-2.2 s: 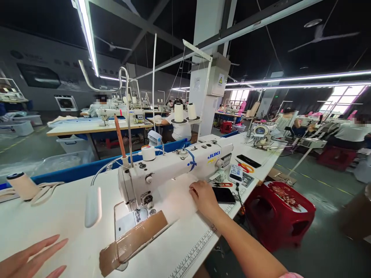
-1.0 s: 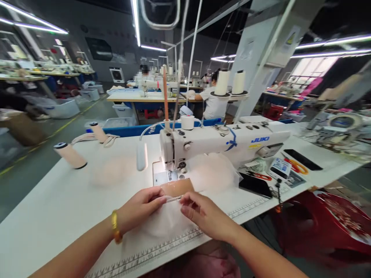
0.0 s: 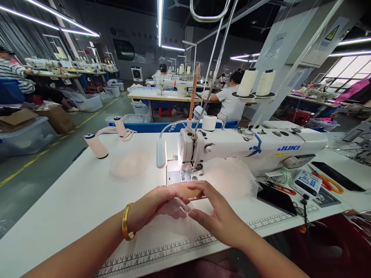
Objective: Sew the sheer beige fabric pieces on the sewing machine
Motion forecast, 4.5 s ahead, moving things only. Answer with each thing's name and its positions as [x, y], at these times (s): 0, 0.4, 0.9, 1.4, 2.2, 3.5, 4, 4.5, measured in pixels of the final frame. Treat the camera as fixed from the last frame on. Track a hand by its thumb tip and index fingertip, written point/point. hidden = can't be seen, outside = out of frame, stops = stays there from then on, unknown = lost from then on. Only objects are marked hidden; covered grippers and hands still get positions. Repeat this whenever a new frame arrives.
sheer beige fabric piece: [175, 214] [181, 214] [184, 204] [184, 204] [185, 206] [186, 198] [187, 195] [182, 189]
left hand: [183, 197]/[190, 208] [186, 206]/[181, 201] [184, 190]/[178, 194] [185, 188]/[180, 197] [186, 190]/[182, 190] [179, 187]/[184, 187] [181, 196]/[183, 192] unknown
right hand: [186, 220]/[183, 193] [182, 219]/[183, 211] [180, 189]/[184, 191] [182, 189]/[184, 190] [185, 189]/[187, 194] [192, 183]/[184, 185] [192, 184]/[186, 184] [190, 190]/[188, 195]

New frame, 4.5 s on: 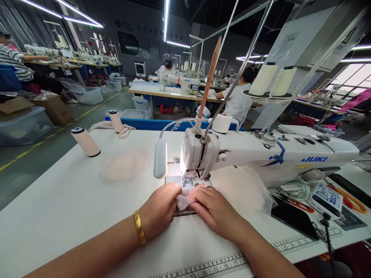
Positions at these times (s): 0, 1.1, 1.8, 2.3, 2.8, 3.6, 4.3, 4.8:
sheer beige fabric piece: [184, 199] [185, 190] [184, 188] [185, 189] [184, 184] stops
right hand: [193, 201]/[191, 208] [197, 188]/[191, 193] [196, 186]/[190, 191] [197, 187]/[191, 192] [196, 182]/[192, 187] [197, 181]/[193, 185] [196, 184]/[188, 184] [197, 182]/[191, 186]

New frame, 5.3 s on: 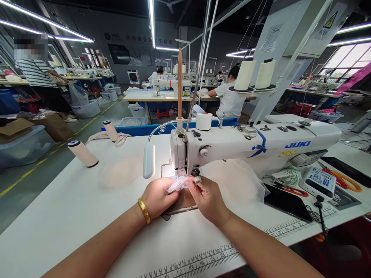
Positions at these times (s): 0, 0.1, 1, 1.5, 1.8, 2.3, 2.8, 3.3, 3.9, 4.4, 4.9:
sheer beige fabric piece: [179, 185] [178, 184] [183, 203] [182, 204] [181, 206] [180, 211] stops
left hand: [176, 188]/[174, 196] [176, 190]/[173, 198] [174, 201]/[182, 207] [173, 202]/[182, 207] [171, 204]/[180, 210] [170, 206]/[178, 212] [168, 207]/[176, 212] [167, 208]/[176, 213] [172, 208]/[184, 208] [169, 211]/[182, 211] [168, 213]/[182, 211]
right hand: [189, 180]/[184, 185] [189, 182]/[184, 187] [193, 207]/[190, 209] [192, 205]/[186, 205] [191, 206]/[184, 206] [190, 208]/[177, 202] [186, 206]/[179, 203] [188, 205]/[180, 203] [189, 204]/[180, 201] stops

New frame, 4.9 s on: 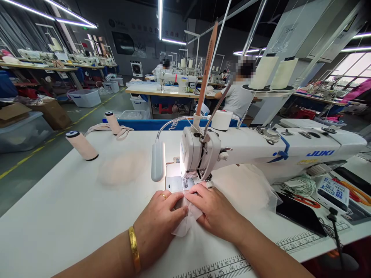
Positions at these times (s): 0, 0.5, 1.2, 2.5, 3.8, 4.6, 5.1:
sheer beige fabric piece: [188, 215] [188, 206] [187, 202] [187, 191] [188, 198] [188, 198] [186, 190]
left hand: [173, 216]/[188, 216] [179, 209]/[189, 206] [182, 207]/[188, 204] [188, 193]/[190, 200] [178, 202]/[188, 207] [177, 201]/[185, 208] [179, 192]/[183, 200]
right hand: [196, 207]/[185, 201] [196, 200]/[187, 193] [196, 200]/[188, 191] [196, 190]/[196, 198] [201, 202]/[191, 203] [199, 202]/[190, 205] [198, 196]/[188, 196]

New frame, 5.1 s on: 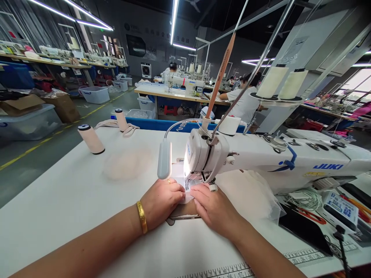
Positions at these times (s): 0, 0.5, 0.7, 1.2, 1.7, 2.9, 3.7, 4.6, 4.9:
sheer beige fabric piece: [187, 192] [187, 187] [186, 188] [187, 200] [188, 203] [189, 201] [189, 196] [189, 189] [190, 188]
left hand: [181, 193]/[184, 201] [181, 190]/[183, 195] [184, 197]/[180, 190] [182, 201]/[181, 209] [180, 205]/[186, 207] [183, 205]/[190, 204] [178, 200]/[187, 206] [182, 194]/[184, 204] [185, 199]/[187, 200]
right hand: [200, 198]/[189, 198] [199, 196]/[190, 191] [198, 197]/[187, 192] [200, 206]/[195, 211] [192, 215]/[191, 207] [196, 205]/[190, 205] [197, 204]/[191, 203] [193, 197]/[189, 205] [191, 196]/[190, 206]

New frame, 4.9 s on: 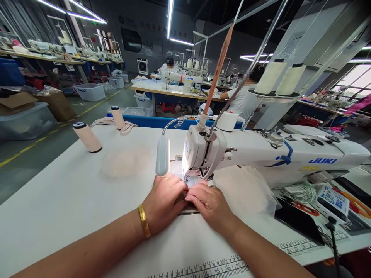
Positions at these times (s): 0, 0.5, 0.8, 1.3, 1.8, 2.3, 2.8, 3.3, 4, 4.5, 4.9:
sheer beige fabric piece: [188, 185] [189, 184] [187, 197] [185, 192] [186, 185] [185, 185] [185, 184] [188, 183] stops
left hand: [184, 195]/[186, 196] [183, 191]/[186, 199] [181, 205]/[188, 216] [179, 198]/[181, 208] [179, 184]/[178, 195] [178, 189]/[182, 189] [182, 189]/[182, 190] [182, 188]/[183, 192] [184, 189]/[185, 191] [182, 188]/[184, 192] [184, 188]/[185, 194]
right hand: [190, 192]/[189, 202] [194, 192]/[191, 201] [196, 204]/[192, 211] [194, 201]/[190, 206] [194, 192]/[185, 191] [194, 186]/[188, 187] [192, 185]/[188, 191] [192, 185]/[190, 193] [194, 185]/[192, 195] stops

